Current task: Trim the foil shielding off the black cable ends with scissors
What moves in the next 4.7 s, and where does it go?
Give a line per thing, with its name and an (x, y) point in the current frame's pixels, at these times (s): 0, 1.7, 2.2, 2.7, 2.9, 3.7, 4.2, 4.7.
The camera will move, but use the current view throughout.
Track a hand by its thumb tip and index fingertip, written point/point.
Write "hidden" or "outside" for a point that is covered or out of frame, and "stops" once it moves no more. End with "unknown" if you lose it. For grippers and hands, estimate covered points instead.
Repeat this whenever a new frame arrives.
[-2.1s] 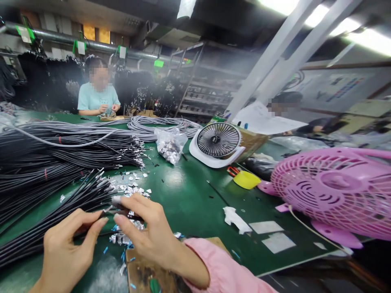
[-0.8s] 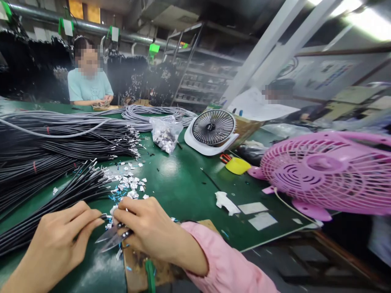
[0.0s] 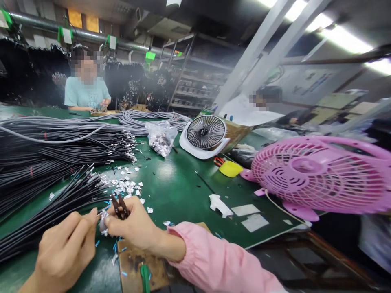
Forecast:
small black thread snips: (120, 208) (129, 211) (122, 217) (123, 217) (122, 214) (124, 214) (123, 204) (149, 175)
black cable: (95, 216) (76, 228) (86, 220) (87, 220) (74, 224) (81, 227) (77, 231) (77, 229)
left hand: (89, 217)/(95, 220) (88, 217)/(92, 220) (83, 221)/(79, 221) (74, 227)/(83, 224) (89, 216)/(87, 216) (103, 222)/(101, 232) (101, 220)/(93, 239) (99, 222)/(93, 240)
right hand: (99, 225)/(111, 231) (106, 218)/(101, 206) (101, 214)/(88, 225) (102, 215)/(94, 222) (104, 212)/(98, 211) (103, 212)/(107, 223) (100, 215)/(109, 231) (122, 181)/(130, 198)

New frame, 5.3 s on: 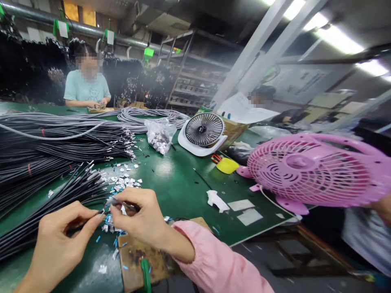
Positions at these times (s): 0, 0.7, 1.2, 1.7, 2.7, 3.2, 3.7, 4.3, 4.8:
small black thread snips: (129, 208) (129, 206) (125, 208) (127, 206) (124, 197) (119, 215) (125, 206) (127, 211) (126, 211)
black cable: (79, 225) (81, 221) (81, 221) (83, 221) (85, 222) (85, 225) (81, 226) (71, 224) (72, 222)
left hand: (105, 215)/(99, 226) (105, 212)/(97, 225) (104, 211)/(96, 226) (104, 212)/(97, 227) (108, 219)/(103, 234) (111, 220)/(107, 230) (100, 218)/(95, 231) (95, 215)/(90, 226) (95, 215)/(88, 225)
right hand: (112, 207)/(111, 215) (110, 204)/(113, 219) (110, 210)/(113, 221) (113, 207)/(123, 222) (105, 206)/(118, 215) (110, 215)/(112, 220) (104, 211)/(115, 218) (104, 206)/(103, 223) (105, 207)/(104, 223)

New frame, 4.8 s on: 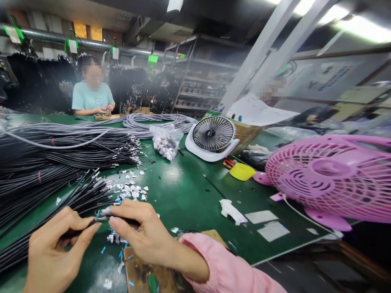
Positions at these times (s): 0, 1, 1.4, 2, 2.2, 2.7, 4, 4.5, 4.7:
small black thread snips: (130, 221) (129, 218) (128, 217) (121, 225) (131, 226) (153, 183) (135, 201) (131, 221) (129, 218)
black cable: (76, 231) (83, 222) (81, 230) (84, 232) (87, 234) (83, 233) (79, 234) (82, 236) (85, 239)
left hand: (98, 225)/(92, 236) (99, 214)/(94, 229) (104, 222)/(98, 225) (106, 225)/(104, 229) (107, 228)/(109, 235) (102, 224)/(99, 232) (96, 227)/(91, 242) (103, 227)/(101, 241) (105, 227)/(103, 242)
right hand: (108, 217)/(107, 233) (111, 215)/(112, 229) (105, 221)/(116, 230) (114, 224)/(111, 231) (109, 233)/(112, 240) (127, 186)/(137, 201) (119, 201)/(130, 216) (113, 227)/(113, 234) (113, 229)/(113, 229)

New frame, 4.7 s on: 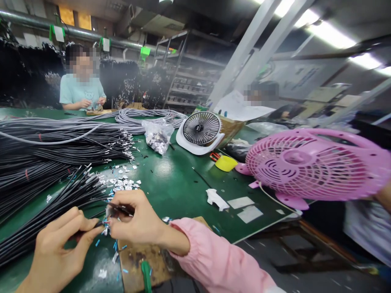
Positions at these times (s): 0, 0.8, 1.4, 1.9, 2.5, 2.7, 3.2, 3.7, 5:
small black thread snips: (123, 211) (126, 209) (128, 195) (124, 202) (125, 185) (125, 194) (128, 202) (127, 213) (129, 218)
black cable: (79, 234) (79, 233) (77, 226) (79, 225) (36, 250) stops
black cable: hidden hidden hidden hidden (96, 204) (97, 197) (84, 217) (88, 219) (95, 210)
left hand: (99, 221)/(98, 234) (98, 223)/(96, 233) (93, 216)/(92, 226) (95, 215)/(96, 227) (103, 203)/(104, 203) (104, 198)/(108, 201) (97, 212)/(104, 200) (101, 217)/(100, 196) (98, 207)/(91, 235)
right hand: (108, 222)/(108, 222) (111, 215)/(115, 223) (102, 215)/(100, 207) (97, 221)/(92, 198) (110, 184)/(109, 205) (110, 190)/(118, 208) (109, 198)/(116, 209) (110, 209)/(108, 217) (110, 212)/(101, 216)

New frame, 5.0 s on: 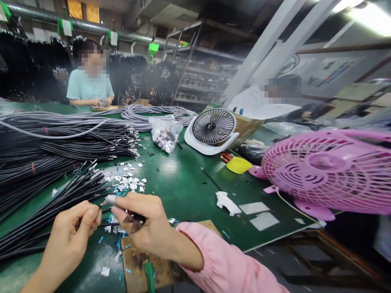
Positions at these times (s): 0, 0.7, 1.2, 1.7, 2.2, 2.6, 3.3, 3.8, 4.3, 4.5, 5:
small black thread snips: (133, 217) (127, 209) (130, 211) (117, 240) (122, 247) (124, 251) (128, 216) (127, 205) (127, 202) (128, 195) (129, 208)
black cable: (98, 208) (95, 207) (85, 212) (98, 226) (109, 224) (108, 223) (92, 222) (91, 214) (90, 217) (89, 221) (101, 214)
left hand: (101, 204)/(94, 232) (102, 206)/(99, 226) (103, 206)/(99, 215) (104, 217)/(104, 236) (109, 228)/(103, 252) (110, 229)/(105, 253) (108, 216)/(103, 232) (113, 212)/(108, 218) (108, 213)/(101, 226) (102, 211)/(103, 222) (100, 213)/(109, 220)
right hand: (113, 210)/(104, 213) (109, 203)/(108, 213) (110, 201)/(109, 209) (117, 226)/(116, 224) (124, 247)/(126, 255) (125, 257)/(128, 257) (120, 232)/(125, 232) (111, 205)/(113, 212) (114, 211)/(115, 217) (113, 209)/(119, 219) (113, 213)/(119, 219)

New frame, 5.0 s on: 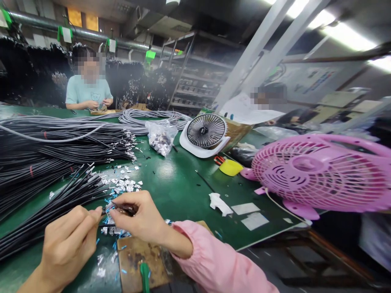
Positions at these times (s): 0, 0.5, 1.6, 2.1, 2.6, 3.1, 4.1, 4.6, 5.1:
small black thread snips: (125, 209) (126, 203) (126, 204) (127, 211) (129, 209) (128, 206) (154, 183) (114, 222) (128, 209)
black cable: (99, 214) (99, 211) (75, 221) (77, 223) (77, 219) (83, 221) (86, 219) (89, 219) (87, 222)
left hand: (98, 214)/(106, 220) (97, 214)/(104, 219) (91, 207)/(91, 212) (95, 207)/(95, 213) (95, 206)/(95, 209) (103, 209)/(103, 222) (106, 213)/(97, 227) (110, 208)/(104, 228) (103, 217)/(97, 230)
right hand: (110, 214)/(116, 220) (110, 213)/(114, 218) (109, 200)/(101, 197) (108, 205)/(111, 223) (111, 203)/(108, 217) (107, 209)/(112, 213) (124, 183)/(132, 199) (109, 208)/(109, 212) (112, 207)/(121, 217)

